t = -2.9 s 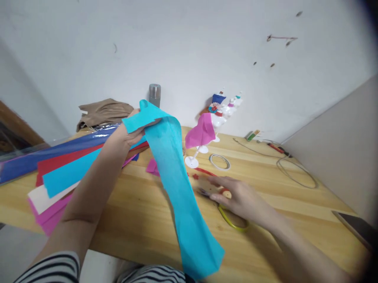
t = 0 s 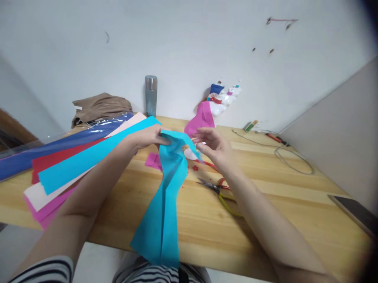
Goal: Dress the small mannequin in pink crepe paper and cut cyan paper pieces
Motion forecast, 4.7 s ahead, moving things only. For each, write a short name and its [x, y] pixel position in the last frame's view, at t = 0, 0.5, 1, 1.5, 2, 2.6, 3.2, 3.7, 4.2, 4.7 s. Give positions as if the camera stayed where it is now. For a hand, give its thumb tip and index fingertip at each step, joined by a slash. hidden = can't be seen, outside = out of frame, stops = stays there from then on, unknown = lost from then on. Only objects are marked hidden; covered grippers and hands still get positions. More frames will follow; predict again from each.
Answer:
long cyan crepe paper sheet: [168, 185] [163, 174] [167, 169] [164, 172] [164, 167] [165, 158] [164, 150] [163, 146] [165, 150] [161, 150]
scissors with red and yellow handles: [222, 193] [222, 193] [222, 193] [222, 193] [222, 193] [222, 193] [222, 193] [223, 194] [226, 191] [215, 171]
left hand: [172, 146]/[172, 143] [174, 128]/[175, 124] [171, 126]/[166, 129] [169, 122]/[172, 121] [172, 128]/[170, 128] [174, 129]/[174, 125] [170, 133]/[173, 126] [168, 131]/[171, 122] [171, 132]/[174, 124] [168, 129]/[171, 123]
right hand: [194, 143]/[196, 132] [184, 143]/[187, 122] [187, 134]/[189, 136] [187, 136]/[186, 131] [192, 127]/[185, 127] [182, 136]/[184, 124] [185, 142]/[189, 141] [230, 203]/[225, 200] [228, 197]/[224, 189] [212, 183]/[203, 172]

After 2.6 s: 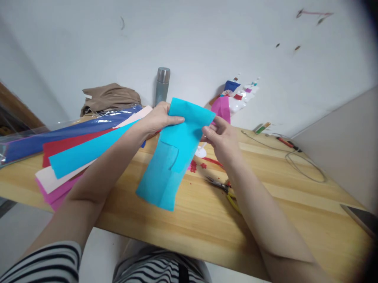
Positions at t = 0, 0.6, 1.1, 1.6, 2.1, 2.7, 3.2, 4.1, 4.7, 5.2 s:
long cyan crepe paper sheet: [175, 151] [176, 143] [175, 139] [177, 143] [172, 142] [173, 143] [178, 146] [181, 146] [180, 150] [181, 150]
scissors with red and yellow handles: [228, 190] [228, 190] [232, 192] [237, 190] [230, 167] [222, 164] [221, 166] [218, 168] [217, 169] [214, 170]
left hand: [188, 122]/[187, 118] [185, 125]/[186, 118] [181, 123]/[184, 115] [186, 125]/[188, 117] [183, 121]/[185, 115] [185, 123]/[185, 118] [187, 128]/[192, 122] [191, 133]/[195, 126] [191, 134]/[195, 128] [191, 136]/[196, 130]
right hand: [197, 129]/[198, 118] [199, 136]/[202, 136] [238, 202]/[233, 199] [237, 196]/[234, 188] [225, 180]/[214, 169] [216, 171]/[214, 170] [215, 175]/[212, 171] [212, 178]/[209, 171] [209, 181]/[206, 172] [211, 182]/[207, 174]

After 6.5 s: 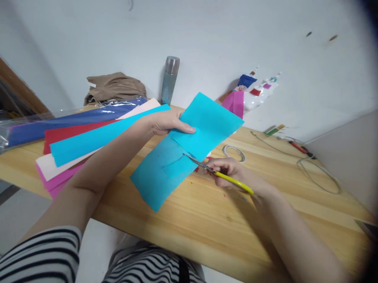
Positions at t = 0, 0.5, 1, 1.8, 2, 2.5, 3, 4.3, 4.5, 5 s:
long cyan crepe paper sheet: [184, 148] [179, 116] [165, 75] [198, 141] [206, 145] [209, 159] [212, 153] [195, 130] [205, 154] [228, 141]
scissors with red and yellow handles: [217, 173] [203, 179] [191, 184] [184, 183] stops
left hand: [196, 135]/[199, 129] [184, 106]/[186, 98] [165, 74]/[176, 39] [213, 113]/[215, 104] [221, 117]/[214, 117] [219, 109]/[201, 124] unknown

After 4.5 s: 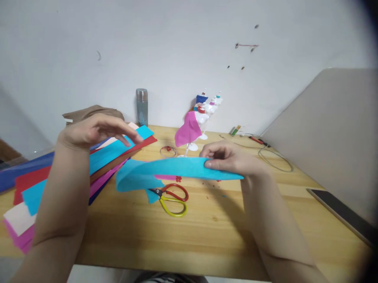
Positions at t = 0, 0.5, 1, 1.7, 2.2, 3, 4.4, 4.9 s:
long cyan crepe paper sheet: [174, 168] [185, 155] [177, 145] [171, 152] [181, 144] [182, 162] [209, 143] [200, 143]
left hand: [116, 138]/[136, 141] [172, 148]/[156, 153] [170, 137]/[163, 143] [167, 138]/[173, 136] [177, 147]/[181, 131] [172, 142]/[170, 143] [208, 141]/[208, 143] [199, 138]/[198, 144]
right hand: [200, 166]/[204, 166] [226, 134]/[210, 120] [214, 129]/[219, 137] [228, 124]/[222, 131] [220, 124]/[239, 102] [227, 123]/[230, 116] [241, 125]/[244, 101] [249, 117]/[246, 118]

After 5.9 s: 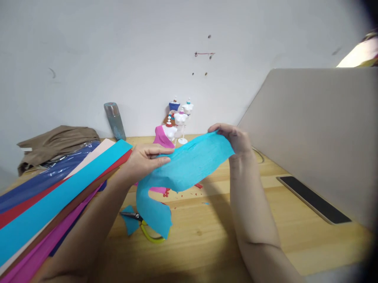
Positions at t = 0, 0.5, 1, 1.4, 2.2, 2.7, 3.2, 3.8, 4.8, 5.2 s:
long cyan crepe paper sheet: [177, 170] [176, 169] [173, 169] [171, 163] [178, 181] [182, 185] [178, 186] [168, 170] [165, 173] [168, 179]
left hand: [171, 159]/[174, 153] [170, 157]/[171, 152] [172, 158]/[168, 160] [166, 147]/[162, 151] [177, 168]/[165, 169] [186, 187]/[170, 185] unknown
right hand: [216, 126]/[212, 131] [205, 131]/[205, 126] [206, 122]/[208, 126] [192, 116]/[192, 117] [201, 127]/[203, 129] [204, 138]/[206, 143] [195, 134]/[190, 129] [188, 144]/[199, 108] [177, 149]/[184, 119] [181, 151]/[195, 112]

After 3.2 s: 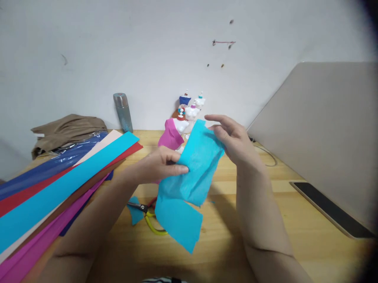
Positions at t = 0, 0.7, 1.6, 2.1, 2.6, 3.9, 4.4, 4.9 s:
long cyan crepe paper sheet: [186, 181] [177, 164] [174, 167] [178, 173] [184, 187] [175, 161] [173, 161] [171, 166]
right hand: [210, 128]/[203, 123] [202, 138]/[216, 100] [189, 142]/[199, 111] [194, 145]/[214, 102] [199, 140]/[200, 145] [207, 110]/[208, 120] [197, 107]/[200, 115] [189, 109]/[196, 119]

